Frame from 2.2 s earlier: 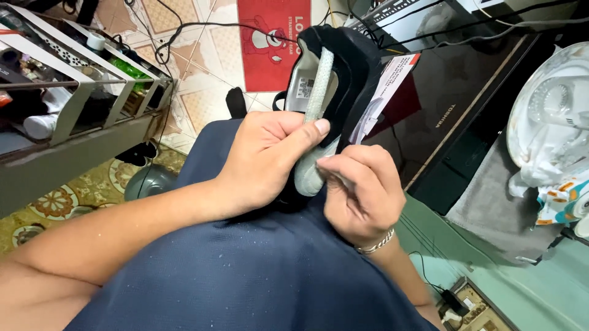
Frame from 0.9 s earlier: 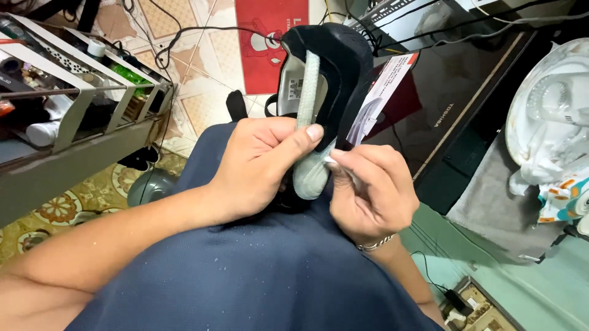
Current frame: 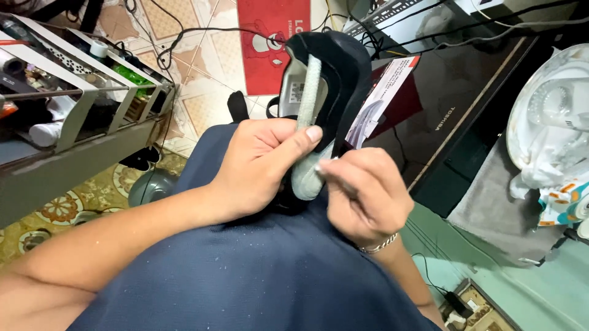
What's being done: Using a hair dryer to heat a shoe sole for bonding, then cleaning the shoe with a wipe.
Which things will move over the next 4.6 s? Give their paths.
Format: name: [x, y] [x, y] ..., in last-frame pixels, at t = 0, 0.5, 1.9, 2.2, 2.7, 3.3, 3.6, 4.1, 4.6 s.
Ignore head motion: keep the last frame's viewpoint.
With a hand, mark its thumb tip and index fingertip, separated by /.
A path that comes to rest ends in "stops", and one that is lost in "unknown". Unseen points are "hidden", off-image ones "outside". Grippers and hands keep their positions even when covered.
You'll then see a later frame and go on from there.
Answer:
black shoe with pale gray stripe: [324, 118] [324, 118] [312, 116] [308, 117] [310, 118] [308, 119] [303, 120] [316, 115] [319, 114]
small white wipe: [321, 168] [319, 169] [367, 177] [365, 158] [330, 142] [366, 165] [362, 164] [346, 158] [361, 178]
left hand: [312, 133]/[311, 167] [313, 133]/[309, 167] [303, 125]/[301, 158] [299, 119]/[304, 150] [303, 121]/[302, 156] [302, 118]/[304, 149] [301, 116]/[304, 141] [311, 125]/[303, 158] [313, 127]/[314, 155]
right hand: [326, 158]/[330, 157] [327, 158]/[334, 157] [353, 168]/[361, 166] [363, 148]/[365, 146] [323, 149]/[329, 142] [390, 152]/[377, 153] [366, 152]/[363, 144] [324, 146]/[337, 140] [342, 168]/[347, 152]

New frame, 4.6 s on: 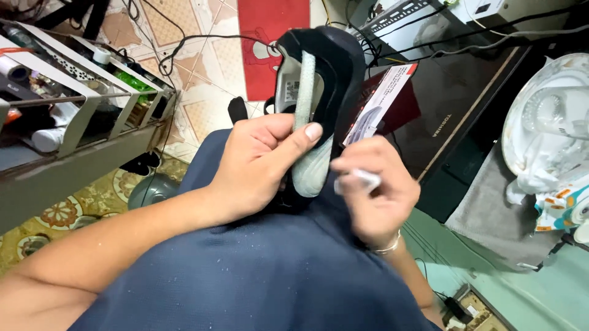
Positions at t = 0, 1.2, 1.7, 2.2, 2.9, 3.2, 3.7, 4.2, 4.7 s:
small white wipe: [360, 180] [344, 162] [339, 168] [340, 170] [345, 171] [345, 172] [375, 171] [348, 151] [320, 175]
left hand: [313, 130]/[314, 157] [322, 135]/[320, 161] [321, 136]/[308, 164] [321, 134]/[319, 162] [320, 135]/[314, 169] [321, 134]/[319, 166] [312, 120]/[311, 156] [306, 121]/[306, 155] [308, 123]/[311, 156]
right hand: [341, 170]/[347, 154] [332, 157]/[343, 151] [331, 157]/[338, 153] [330, 158]/[337, 154] [333, 159]/[339, 156] [330, 160]/[338, 156] [391, 153]/[383, 154] [352, 151]/[353, 139] [336, 178]/[328, 171]

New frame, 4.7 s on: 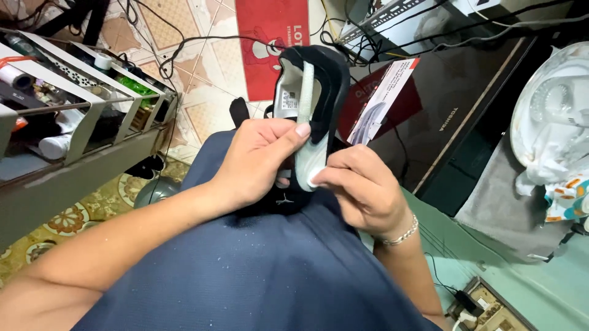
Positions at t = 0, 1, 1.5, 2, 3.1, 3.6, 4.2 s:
black shoe with pale gray stripe: [310, 128] [309, 133] [313, 131] [316, 126] [307, 175] stops
small white wipe: [317, 177] [367, 157] [316, 150] [379, 144] [349, 173] [361, 169] [360, 171]
left hand: [303, 126]/[308, 158] [301, 143]/[321, 141] [305, 145]/[324, 144] [309, 133]/[324, 129] [321, 183]/[338, 159] [321, 187]/[340, 160] [323, 192]/[342, 164]
right hand: [332, 179]/[324, 173] [363, 152]/[368, 150] [320, 155]/[318, 147] [357, 139]/[371, 133] [342, 164]/[343, 159] [347, 162]/[348, 156] [349, 163]/[348, 158]

